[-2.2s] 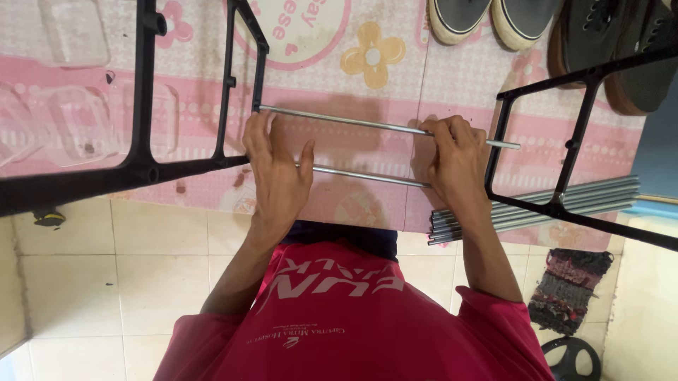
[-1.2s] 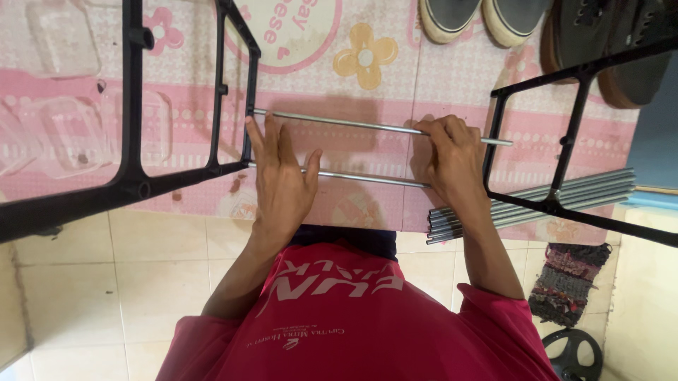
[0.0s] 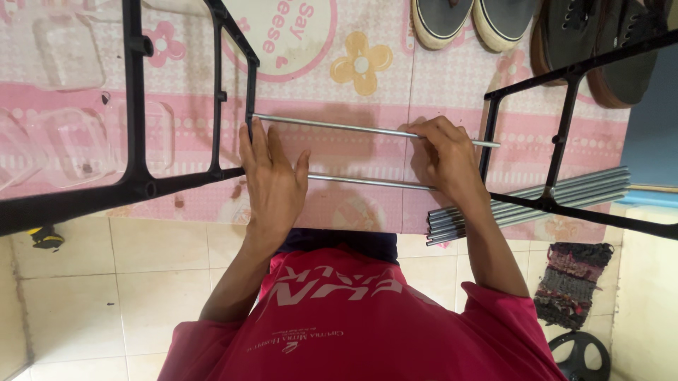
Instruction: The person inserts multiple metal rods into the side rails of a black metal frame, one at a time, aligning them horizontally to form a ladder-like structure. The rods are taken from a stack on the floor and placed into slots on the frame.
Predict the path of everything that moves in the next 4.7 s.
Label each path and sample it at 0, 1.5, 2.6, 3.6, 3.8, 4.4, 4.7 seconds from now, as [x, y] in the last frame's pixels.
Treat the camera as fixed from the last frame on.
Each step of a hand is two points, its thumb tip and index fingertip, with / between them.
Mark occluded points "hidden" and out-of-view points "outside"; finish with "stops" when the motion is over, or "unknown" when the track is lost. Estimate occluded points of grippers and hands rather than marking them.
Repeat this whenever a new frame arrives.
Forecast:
silver metal rod: [376, 130] [407, 122] [402, 123] [401, 117] [391, 116] [398, 117] [391, 115]
black rack side frame: [135, 102] [248, 91] [235, 85] stops
black rack side frame: [560, 141] [560, 141] [560, 141] [562, 123] [567, 126] [574, 128] [578, 131]
left hand: [305, 153]/[269, 129] [323, 142]/[295, 106] [423, 134]/[435, 98] [477, 129]/[498, 118] [469, 127]/[487, 122] [476, 130]/[492, 123] [474, 130]/[489, 124]
right hand: [423, 142]/[406, 127] [438, 146]/[420, 120] [436, 135]/[440, 117] [454, 151]/[471, 137] [455, 152]/[470, 136] [456, 151]/[478, 129] [454, 152]/[477, 130]

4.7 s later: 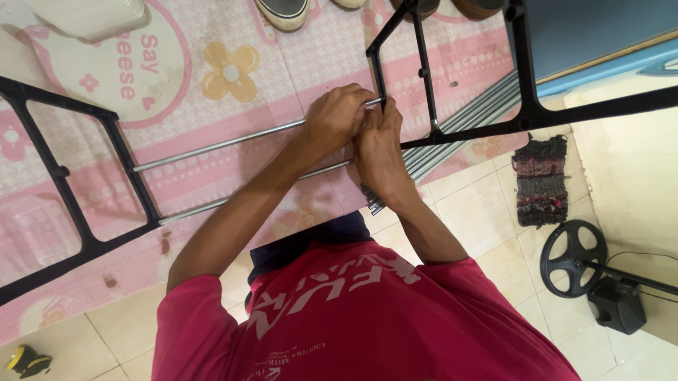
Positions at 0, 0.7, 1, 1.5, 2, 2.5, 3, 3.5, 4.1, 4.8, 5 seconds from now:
silver metal rod: [258, 133] [256, 133] [257, 131] [226, 137] stops
silver metal rod: hidden hidden hidden hidden hidden [417, 130] [421, 154] [400, 197] [309, 192] [243, 180] [238, 177]
black rack side frame: [427, 73] [427, 72] [427, 67] [380, 63] stops
left hand: [363, 110]/[374, 99] [362, 112]/[373, 98] [363, 111]/[371, 97] [365, 135]/[367, 115] [358, 201]/[354, 191] [337, 195]/[337, 197] [352, 209]/[348, 207] [286, 216]/[280, 207] [190, 218]/[183, 207] [157, 216]/[99, 197] [157, 213]/[101, 195]
right hand: [360, 137]/[367, 109] [363, 137]/[366, 109] [362, 133]/[368, 103] [371, 165]/[367, 137] [397, 175]/[395, 163] [381, 175]/[380, 161] [400, 165]/[404, 153] [379, 195]/[386, 190] [295, 198]/[292, 183] [241, 182]/[231, 172] [236, 180]/[220, 168]

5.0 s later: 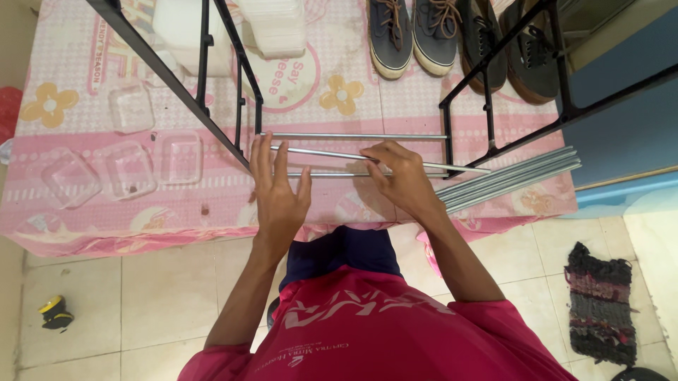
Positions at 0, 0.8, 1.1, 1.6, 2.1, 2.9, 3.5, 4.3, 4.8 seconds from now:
silver metal rod: [375, 159] [357, 153] [359, 148] [353, 122] [352, 108] [346, 114] [347, 114] [346, 116] [351, 119]
left hand: [306, 169]/[286, 140] [320, 161]/[303, 134] [321, 158]/[303, 130] [320, 137]/[305, 116] [337, 118]/[348, 93] [334, 119]/[342, 100] [335, 119]/[343, 100] [334, 121]/[342, 101] [336, 126]/[327, 103]
right hand: [369, 164]/[364, 150] [348, 156]/[341, 145] [343, 152]/[339, 142] [346, 127]/[336, 117] [349, 116]/[344, 101] [355, 128]/[339, 109] [355, 129]/[340, 111] [354, 131]/[340, 110] [356, 129]/[337, 115]

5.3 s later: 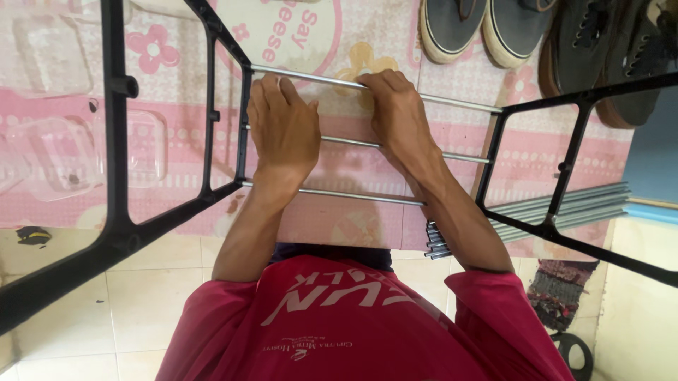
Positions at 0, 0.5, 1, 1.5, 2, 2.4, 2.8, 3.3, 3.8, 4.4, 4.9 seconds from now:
silver metal rod: [375, 88] [377, 89] [386, 91] [399, 90] [395, 90] [393, 88] [389, 85] [389, 92] stops
black rack side frame: [117, 132] [131, 136] [130, 130] [168, 102] stops
left hand: [318, 104]/[286, 78] [311, 115]/[269, 94] [317, 111]/[272, 84] [345, 104]/[326, 68] [364, 96]/[384, 67] [361, 97]/[376, 81] [357, 91]/[376, 78] [357, 96]/[377, 84] stops
right hand: [380, 98]/[361, 80] [381, 100]/[361, 83] [388, 103]/[369, 81] [395, 102]/[380, 81] [391, 105]/[389, 82] [452, 134]/[476, 119] [459, 141]/[485, 143] [461, 137]/[490, 139] [461, 136]/[485, 140] [466, 137]/[496, 128] [471, 136]/[489, 130]

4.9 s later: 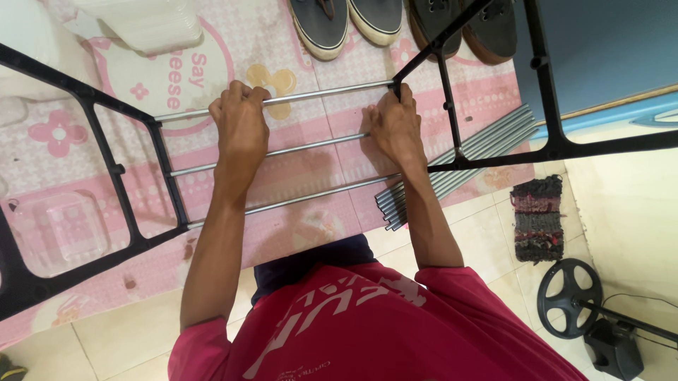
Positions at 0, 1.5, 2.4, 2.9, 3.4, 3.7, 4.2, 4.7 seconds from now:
silver metal rod: [275, 101] [262, 103] [274, 102] [276, 102] [280, 102] stops
black rack side frame: [90, 182] [90, 182] [69, 198] [52, 197] [49, 195] [48, 195] [41, 197] [42, 195]
left hand: [254, 110]/[268, 96] [203, 146]/[179, 137] [190, 152]/[154, 136] [191, 154]/[159, 137] [193, 152]/[160, 134] [196, 152]/[161, 135] [195, 150]/[161, 134] [194, 146]/[159, 131]
right hand: [371, 109]/[386, 99] [264, 105]/[255, 99] [267, 106]/[260, 101] [266, 106]/[263, 100] [269, 102]/[266, 100] [269, 103]/[269, 101] stops

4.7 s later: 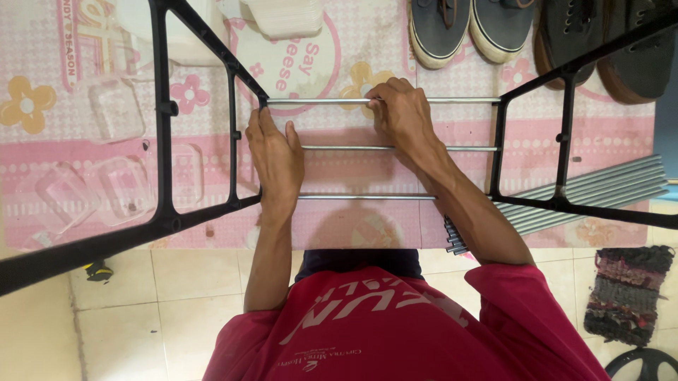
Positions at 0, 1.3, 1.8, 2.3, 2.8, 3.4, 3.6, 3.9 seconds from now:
black rack side frame: [163, 141] [148, 150] [146, 155] [145, 154] [140, 149] [147, 151] [146, 146] [135, 142]
left hand: [290, 126]/[264, 106] [294, 123]/[260, 97] [293, 120]/[259, 97] [288, 114]/[264, 100] [288, 112]/[262, 97] [288, 108]/[265, 94] stops

